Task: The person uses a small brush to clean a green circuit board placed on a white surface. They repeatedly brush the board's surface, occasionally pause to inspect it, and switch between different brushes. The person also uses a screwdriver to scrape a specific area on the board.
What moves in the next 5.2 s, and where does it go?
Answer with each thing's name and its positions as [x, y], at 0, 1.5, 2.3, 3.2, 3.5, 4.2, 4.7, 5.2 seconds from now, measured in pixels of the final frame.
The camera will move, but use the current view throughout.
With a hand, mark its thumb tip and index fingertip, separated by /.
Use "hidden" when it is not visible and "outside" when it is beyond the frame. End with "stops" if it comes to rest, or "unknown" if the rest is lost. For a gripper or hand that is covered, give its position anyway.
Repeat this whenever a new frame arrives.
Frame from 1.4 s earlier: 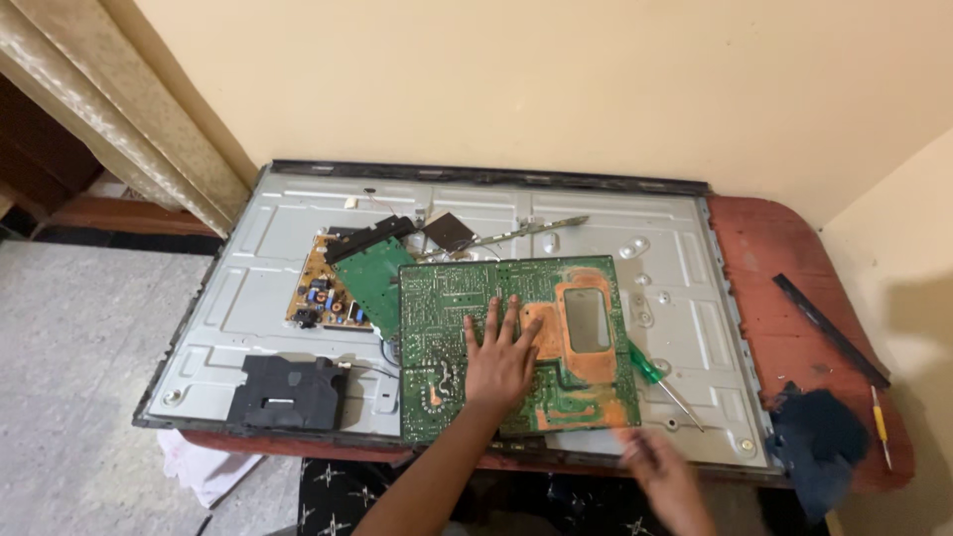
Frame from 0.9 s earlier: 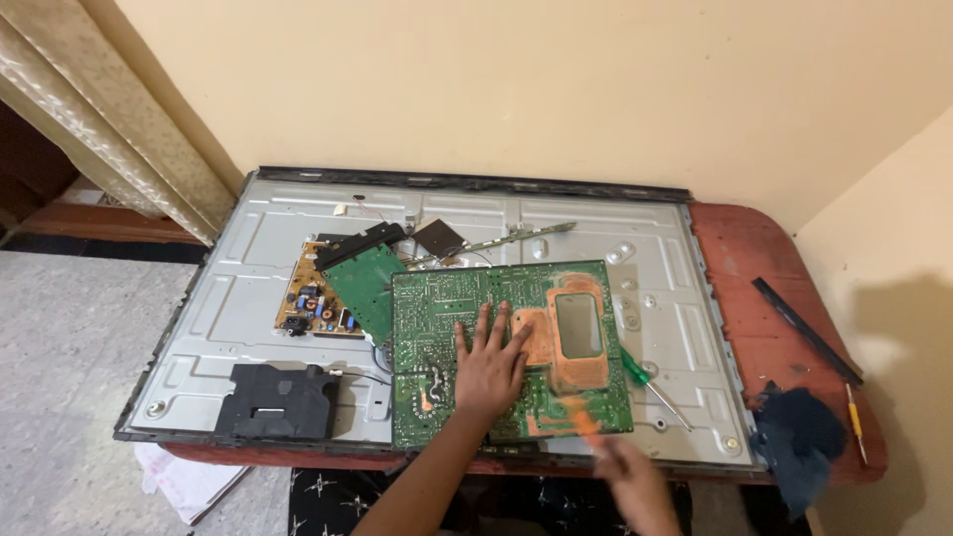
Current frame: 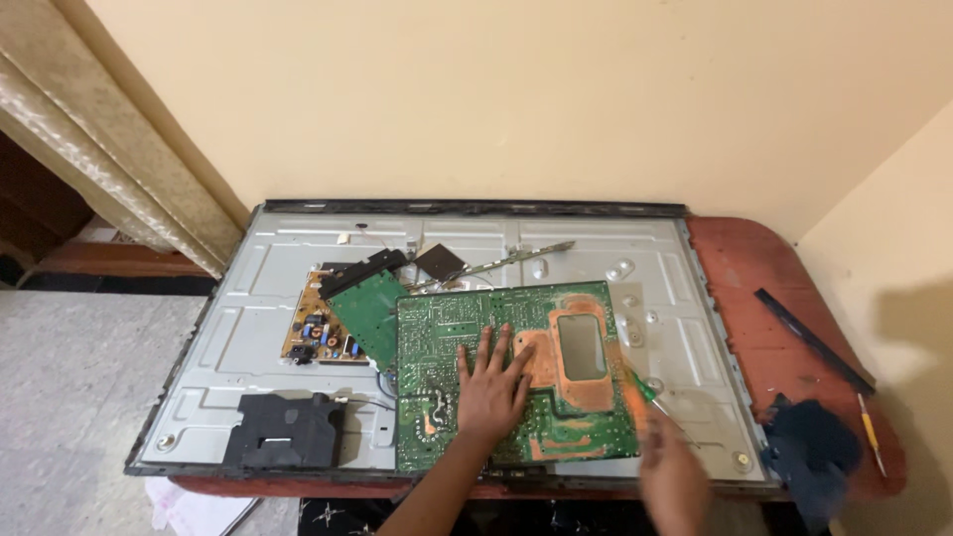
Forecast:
orange toothbrush: [636, 405] [631, 361] [652, 446] [623, 469] [723, 397] [701, 393] stops
left hand: [526, 374]/[528, 344] [511, 372]/[490, 333] [508, 371]/[487, 331] [510, 374]/[488, 335] [512, 371]/[488, 331] [531, 388]/[519, 344] stops
right hand: [644, 431]/[653, 413] [651, 393]/[639, 371] [655, 467]/[657, 444] [641, 486]/[635, 456] [734, 442]/[745, 422] [591, 397]/[585, 393] [575, 408]/[573, 405] [572, 405]/[571, 408]

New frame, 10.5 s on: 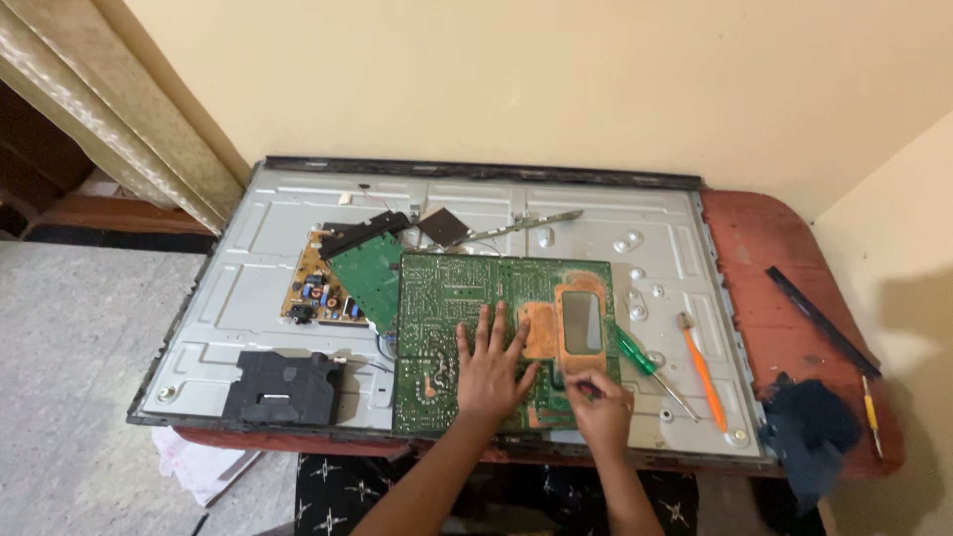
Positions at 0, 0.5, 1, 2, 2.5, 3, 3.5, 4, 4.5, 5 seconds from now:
orange toothbrush: [704, 374] [704, 374] [704, 374] [653, 407] [565, 424] [600, 430] [719, 387] stops
dark red scraper tool with metal tips: [587, 389] [583, 382] [598, 370] hidden hidden hidden hidden [622, 396] [596, 396] [587, 416]
left hand: [538, 364]/[525, 318] [536, 366]/[525, 318] [533, 367]/[521, 320] [521, 351]/[521, 316] [520, 352]/[522, 317] [517, 353]/[521, 321] [516, 352]/[521, 316] [518, 352]/[521, 315] [529, 372]/[517, 321] [523, 372]/[511, 321]
right hand: [567, 378]/[570, 378] [569, 377]/[570, 376] [577, 364]/[578, 364] [641, 448]/[639, 446] [610, 449]/[613, 441] [610, 451]/[609, 442] [723, 414]/[735, 416] [614, 390]/[595, 390] [575, 389]/[577, 373] [561, 403]/[561, 393]

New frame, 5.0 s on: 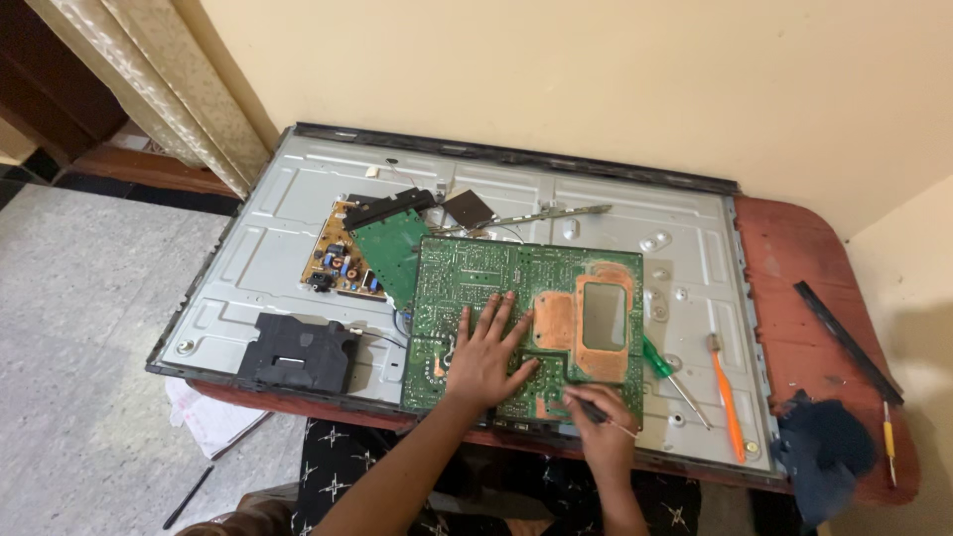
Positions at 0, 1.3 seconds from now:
right hand: [570, 396]/[571, 387] [590, 404]/[595, 397]

